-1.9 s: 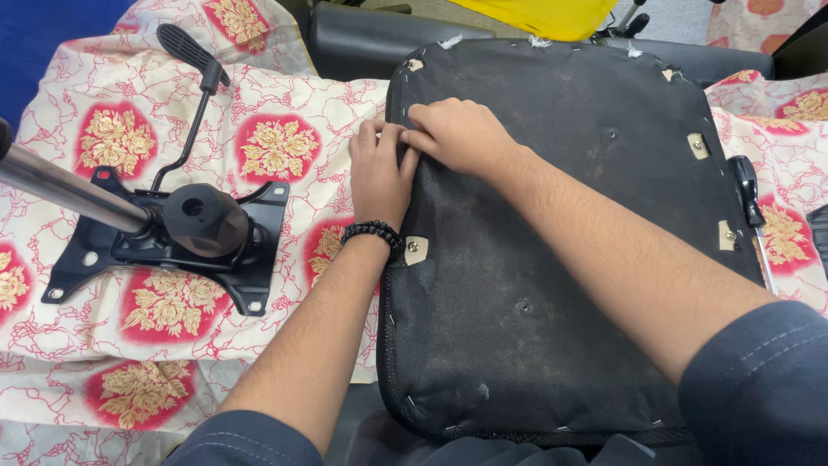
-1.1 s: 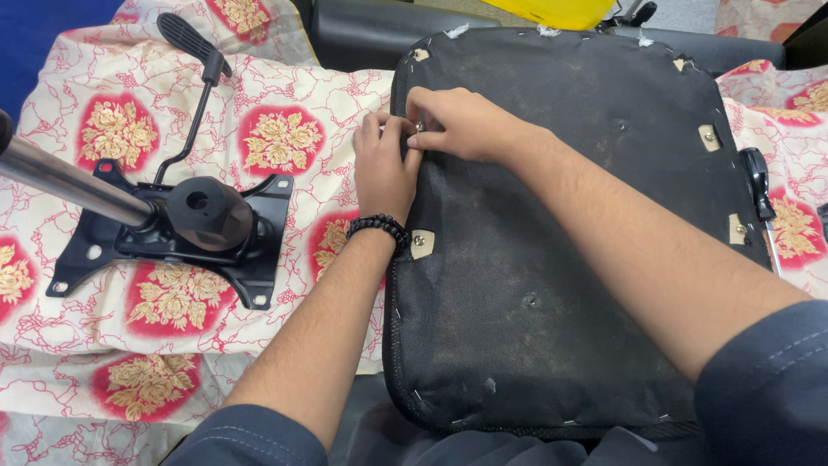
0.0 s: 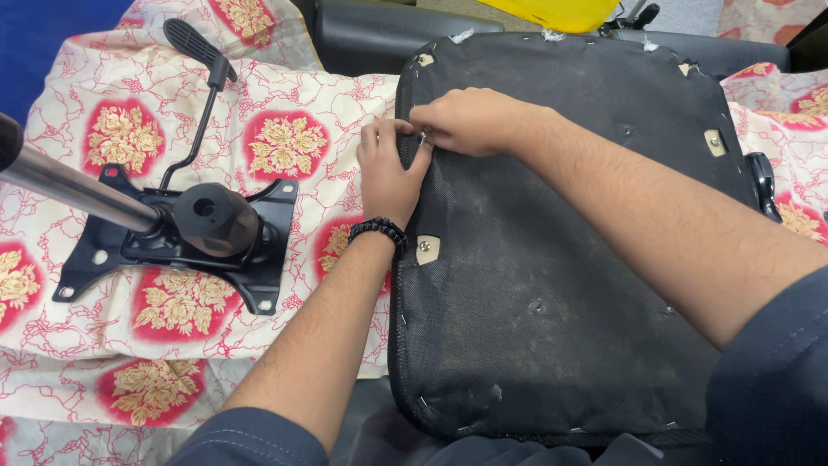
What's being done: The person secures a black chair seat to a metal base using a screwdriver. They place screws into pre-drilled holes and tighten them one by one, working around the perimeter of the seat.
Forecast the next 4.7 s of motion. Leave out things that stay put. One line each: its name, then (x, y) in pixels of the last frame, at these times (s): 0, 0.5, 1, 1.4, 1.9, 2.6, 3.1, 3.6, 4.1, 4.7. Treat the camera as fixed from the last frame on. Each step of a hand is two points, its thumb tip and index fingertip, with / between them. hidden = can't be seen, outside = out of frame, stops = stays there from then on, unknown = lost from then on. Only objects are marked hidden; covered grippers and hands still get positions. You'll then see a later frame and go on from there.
left hand: (428, 145)/(407, 130) (426, 151)/(406, 127) (409, 146)/(402, 127) (410, 145)/(399, 127) (405, 147)/(399, 127) (403, 146)/(390, 121) (401, 143)/(388, 116) (401, 144)/(395, 120) (402, 143)/(397, 125) (430, 140)/(434, 128)
right hand: (431, 141)/(428, 133) (418, 145)/(425, 127) (408, 130)/(434, 121) (411, 132)/(438, 138) (416, 121)/(440, 125) (406, 133)/(401, 113) (410, 141)/(386, 102) (418, 140)/(395, 110) (416, 143)/(392, 117) (666, 130)/(668, 128)

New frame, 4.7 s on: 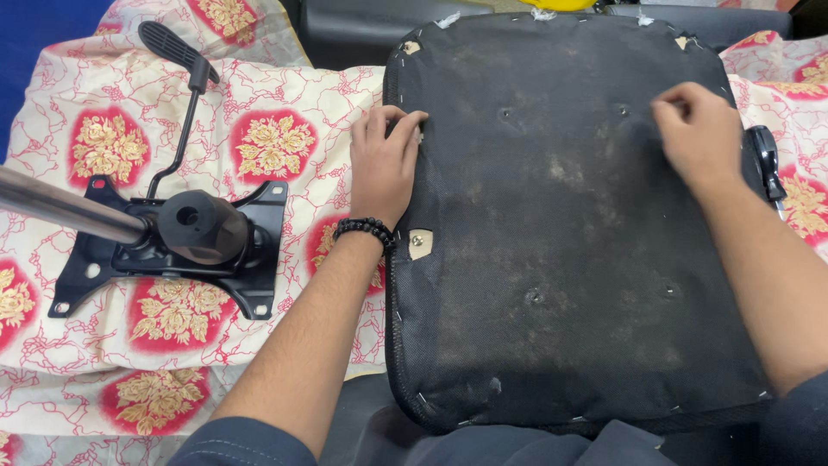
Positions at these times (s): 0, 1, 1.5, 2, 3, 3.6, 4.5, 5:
large black-handled screwdriver: (776, 194) (825, 178) (684, 142) (521, 41) (453, 30) (420, 35) (402, 33) (421, 26)
left hand: (419, 132)/(422, 119) (425, 131)/(424, 109) (414, 144)/(403, 107) (417, 136)/(404, 98) (419, 133)/(417, 116) stops
right hand: (664, 110)/(666, 108) (783, 178)/(783, 172) (597, 106)/(574, 122) (486, 39)/(510, 15) (456, 31)/outside (418, 73)/(419, 70) (404, 88)/(416, 80) (419, 97)/(417, 89)

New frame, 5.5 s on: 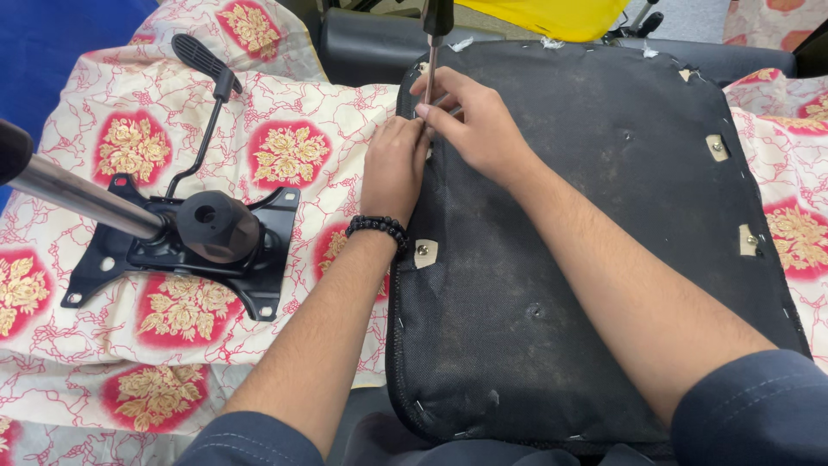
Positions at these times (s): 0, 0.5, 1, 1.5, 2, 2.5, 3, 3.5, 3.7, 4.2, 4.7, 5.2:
large black-handled screwdriver: (433, 49) (443, 35) (436, 43) (435, 48) (419, 30) (437, 60) (452, 63) (444, 56) (446, 64) (440, 52) (443, 51) (453, 55)
right hand: (422, 110)/(420, 96) (422, 104)/(428, 94) (424, 106)/(429, 102) (424, 101)/(425, 99) (427, 102)/(422, 84) (422, 108)/(430, 98) (429, 105)/(429, 108) (427, 104)/(432, 101) (421, 108)/(430, 97) (420, 90)/(432, 89) (428, 92)/(433, 91) (430, 91)/(439, 85)

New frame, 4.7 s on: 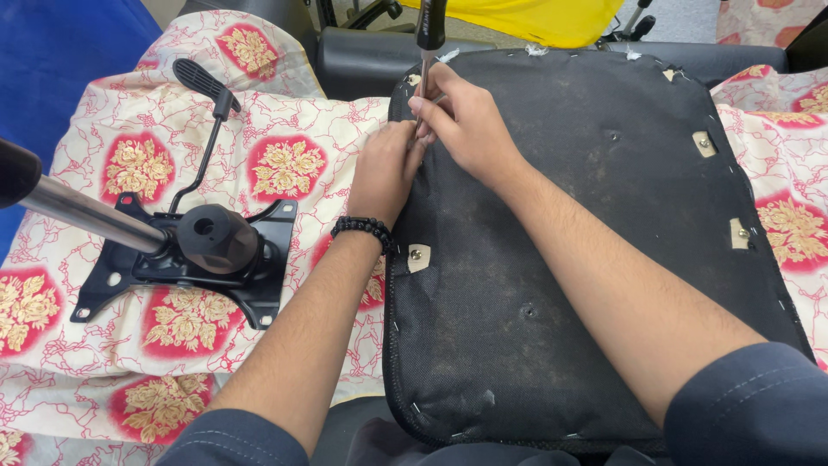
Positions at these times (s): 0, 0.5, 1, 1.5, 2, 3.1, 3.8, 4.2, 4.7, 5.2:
large black-handled screwdriver: (427, 61) (437, 64) (434, 61) (450, 61) (435, 61) (425, 64) (436, 72) (428, 72) (480, 53) (512, 62)
left hand: (423, 139)/(415, 136) (423, 140)/(416, 134) (420, 141)/(414, 138) (420, 133)/(413, 130) (419, 132)/(416, 126) (421, 147)/(413, 137) (425, 144)/(424, 129) (426, 147)/(423, 140) (415, 160)/(424, 149) (415, 147)/(389, 118)
right hand: (414, 101)/(419, 99) (416, 100)/(425, 93) (413, 99)/(418, 92) (419, 96)/(432, 94) (418, 97)/(416, 84) (400, 99)/(419, 96) (419, 105)/(421, 99) (410, 107)/(421, 102) (450, 84)/(457, 86) (469, 89)/(476, 95)

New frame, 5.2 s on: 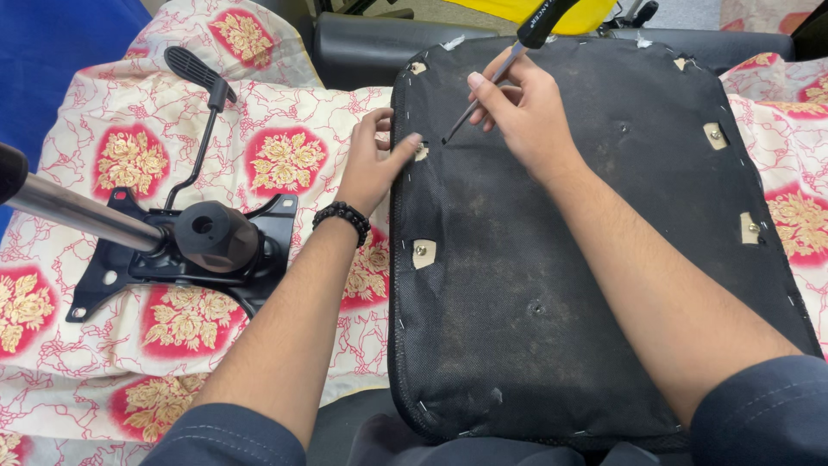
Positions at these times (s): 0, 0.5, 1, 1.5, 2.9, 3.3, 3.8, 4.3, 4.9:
large black-handled screwdriver: (516, 52) (540, 53) (575, 140) (823, 198) (771, 215) stops
left hand: (416, 141)/(390, 110) (413, 149)/(392, 118) (414, 137)/(388, 113) (427, 145)/(426, 137) (409, 142)/(392, 147) (407, 140)/(389, 144) (395, 140)/(386, 145) (433, 149)/(430, 122) (745, 224)/(752, 220)
right hand: (472, 80)/(479, 86) (500, 82)/(503, 92) (566, 138)/(564, 162) (792, 217)/(797, 235) outside outside outside outside outside

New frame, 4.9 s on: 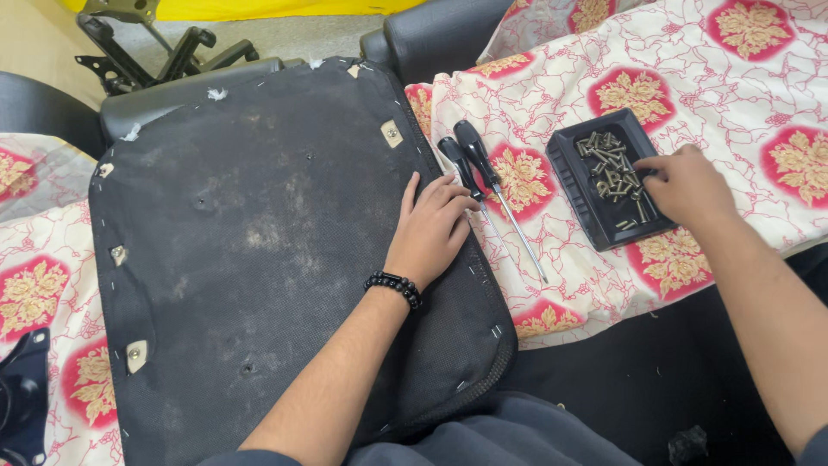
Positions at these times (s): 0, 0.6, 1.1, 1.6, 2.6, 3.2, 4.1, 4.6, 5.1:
left hand: (465, 217)/(474, 209) (469, 217)/(470, 213) (470, 217)/(471, 213) (473, 220)/(473, 216) (477, 242)/(467, 221) (370, 99)/(361, 80) (373, 93)/(365, 71) (375, 92)/(358, 66) (371, 90)/(368, 49)
right hand: (650, 181)/(640, 164) (637, 197)/(637, 178) (663, 164)/(653, 154) (658, 198)/(638, 188) (476, 131)/(472, 118) (387, 67)/(385, 62) (374, 64)/(371, 51) (377, 71)/(384, 61) (376, 66)/(383, 57)

